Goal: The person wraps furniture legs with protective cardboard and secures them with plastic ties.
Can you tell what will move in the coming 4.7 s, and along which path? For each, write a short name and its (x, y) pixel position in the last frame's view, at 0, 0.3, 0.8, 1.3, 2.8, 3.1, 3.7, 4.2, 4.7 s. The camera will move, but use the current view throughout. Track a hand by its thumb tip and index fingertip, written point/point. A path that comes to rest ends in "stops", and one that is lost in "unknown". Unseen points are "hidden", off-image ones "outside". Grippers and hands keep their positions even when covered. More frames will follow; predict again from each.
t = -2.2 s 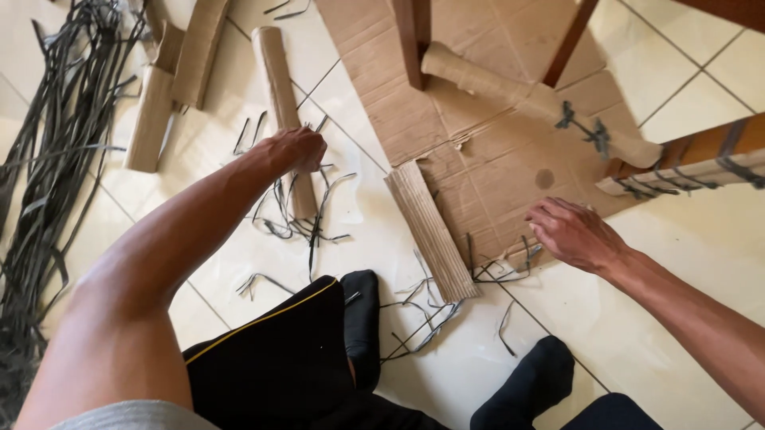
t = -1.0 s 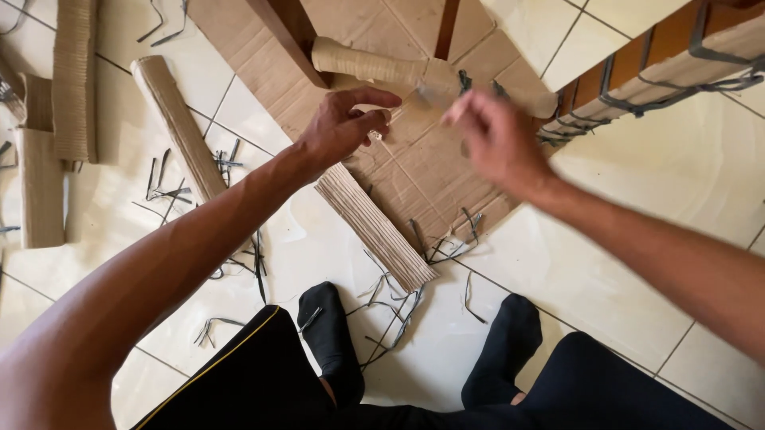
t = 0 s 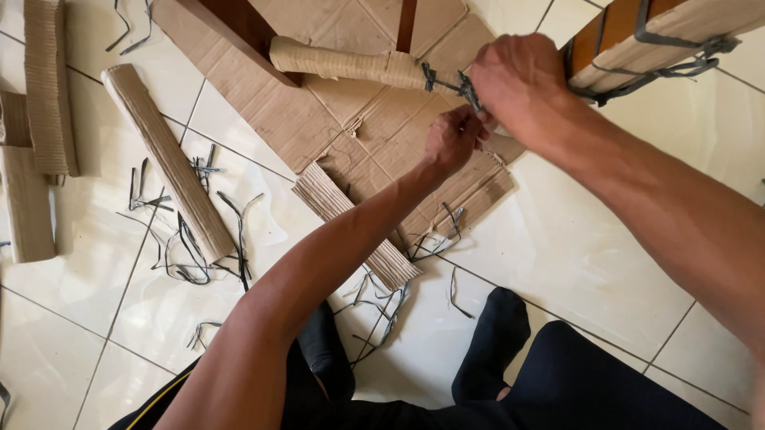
dark grey plastic tie strip: (483, 116) (483, 93) (472, 121) (463, 125) (482, 89) (475, 86) (460, 74) (458, 76) (467, 78)
left hand: (478, 111)/(488, 118) (466, 121)/(465, 123) (493, 63)/(481, 70) (491, 81)/(478, 97) (486, 69)/(480, 65) (469, 66)/(467, 43) (458, 74)/(451, 52) (446, 76)/(452, 61) (463, 88)/(462, 87)
right hand: (503, 96)/(514, 93) (500, 138)/(490, 108) (462, 115)/(464, 117) (469, 79)/(469, 82) (480, 116)/(484, 120) (481, 106)/(485, 105) (485, 86)/(474, 68) (494, 83)/(480, 76) (477, 78)/(474, 77)

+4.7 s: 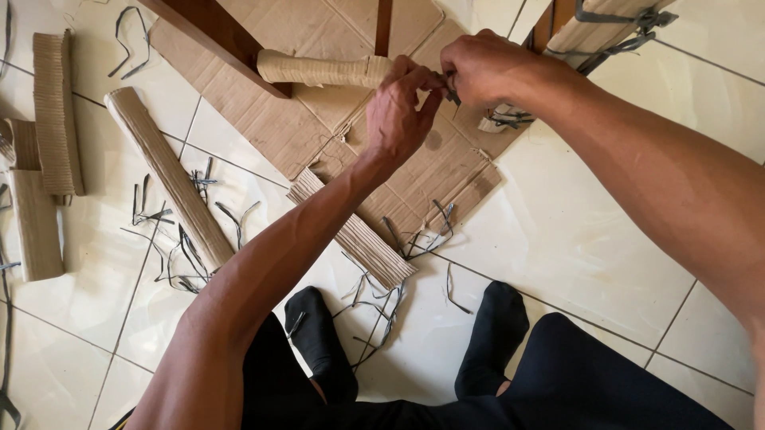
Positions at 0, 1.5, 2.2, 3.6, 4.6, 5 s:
dark grey plastic tie strip: (447, 81) hidden hidden hidden (445, 87) (448, 98)
left hand: (443, 92)/(441, 91) (453, 92)/(456, 113) (449, 89)/(446, 121) (456, 103)/(448, 93) (445, 99)/(448, 102) (451, 115)/(444, 113)
right hand: (457, 81)/(455, 80) (468, 92)/(457, 82) (468, 98)/(462, 91) (464, 103)/(454, 90) (483, 94)/(469, 72) (491, 92)/(476, 61)

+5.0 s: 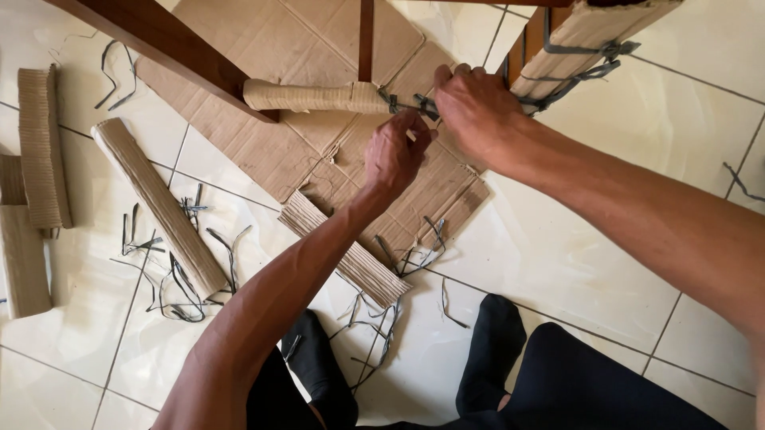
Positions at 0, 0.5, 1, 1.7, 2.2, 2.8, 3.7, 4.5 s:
dark grey plastic tie strip: (433, 117) (438, 126) (443, 134) (446, 125) (444, 128) (442, 133) (450, 122) (441, 137)
left hand: (436, 133)/(429, 132) (441, 118)/(434, 117) (442, 150)/(439, 150) (445, 148)/(444, 143) (440, 147)/(438, 145) (439, 157)/(438, 151) (442, 144)/(439, 140) (433, 160)/(430, 160)
right hand: (473, 111)/(457, 82) (466, 119)/(445, 85) (457, 97)/(450, 79) (443, 62)/(444, 23) (451, 131)/(451, 127) (446, 132)/(446, 130) (469, 149)/(459, 125) (447, 142)/(443, 130)

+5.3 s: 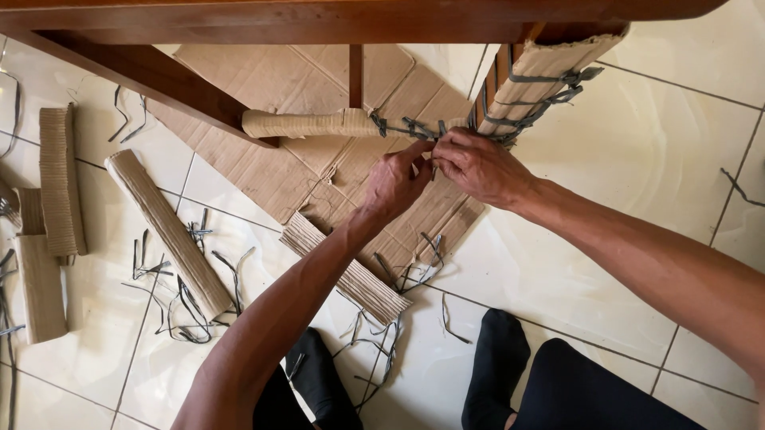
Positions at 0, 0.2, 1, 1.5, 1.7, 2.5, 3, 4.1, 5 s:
dark grey plastic tie strip: (440, 131) (441, 133) (437, 140) (434, 144) (432, 145) (447, 138) (449, 130) (435, 124) (433, 138)
left hand: (427, 163)/(431, 146) (433, 157)/(432, 147) (425, 156)/(430, 162) (423, 164)/(421, 170) (427, 169)/(425, 175) (443, 140)/(441, 137) (441, 135)/(440, 130) (433, 127)/(431, 122) (421, 162)/(406, 140)
right hand: (438, 166)/(434, 159) (447, 167)/(440, 155) (456, 152)/(448, 141) (458, 159)/(448, 149) (446, 179)/(445, 173) (439, 167)/(435, 173) (443, 234)/(443, 239) (437, 197)/(446, 206) (440, 168)/(438, 159)

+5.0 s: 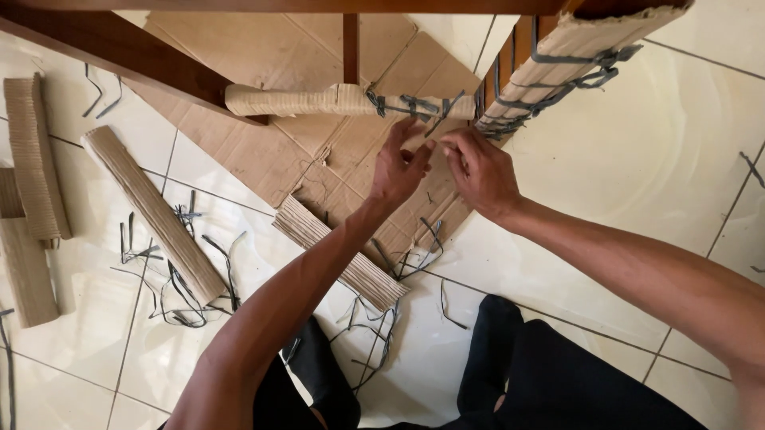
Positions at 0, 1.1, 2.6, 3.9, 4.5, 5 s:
dark grey plastic tie strip: (441, 118) (461, 140) (460, 124) (454, 127) (447, 121) (449, 113)
left hand: (428, 143)/(412, 119) (466, 118)/(465, 116) (457, 127)/(460, 120) (455, 126)/(464, 119) (441, 143)/(432, 135) (434, 134)/(439, 133)
right hand: (448, 149)/(447, 140) (463, 147)/(463, 144) (462, 132)/(464, 132) (458, 137)/(461, 134) (458, 133)/(447, 133) (468, 120)/(456, 120)

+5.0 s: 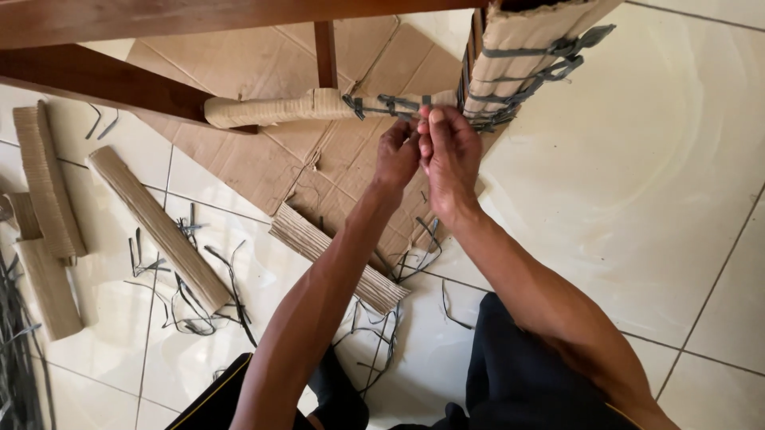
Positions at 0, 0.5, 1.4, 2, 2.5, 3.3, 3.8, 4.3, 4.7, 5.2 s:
dark grey plastic tie strip: (426, 105) (422, 114) (429, 109) (426, 105) (441, 111) (429, 105) (429, 105) (426, 108) (419, 112) (416, 123)
left hand: (416, 127)/(422, 126) (414, 140)/(413, 152) (423, 121)/(424, 112) (422, 116)/(420, 110) (427, 118)/(422, 113) (415, 128)/(424, 114) (417, 122)/(415, 112) (417, 126)/(412, 122) (407, 113)/(404, 113) (242, 256)/(244, 234)
right hand: (435, 112)/(425, 113) (426, 129)/(422, 117) (431, 129)/(435, 126) (436, 119)/(438, 117) (434, 123)/(437, 124) (430, 127)/(428, 123) (419, 128)/(422, 119) (427, 126)/(427, 125) (434, 130)/(433, 134) (448, 220)/(455, 216)

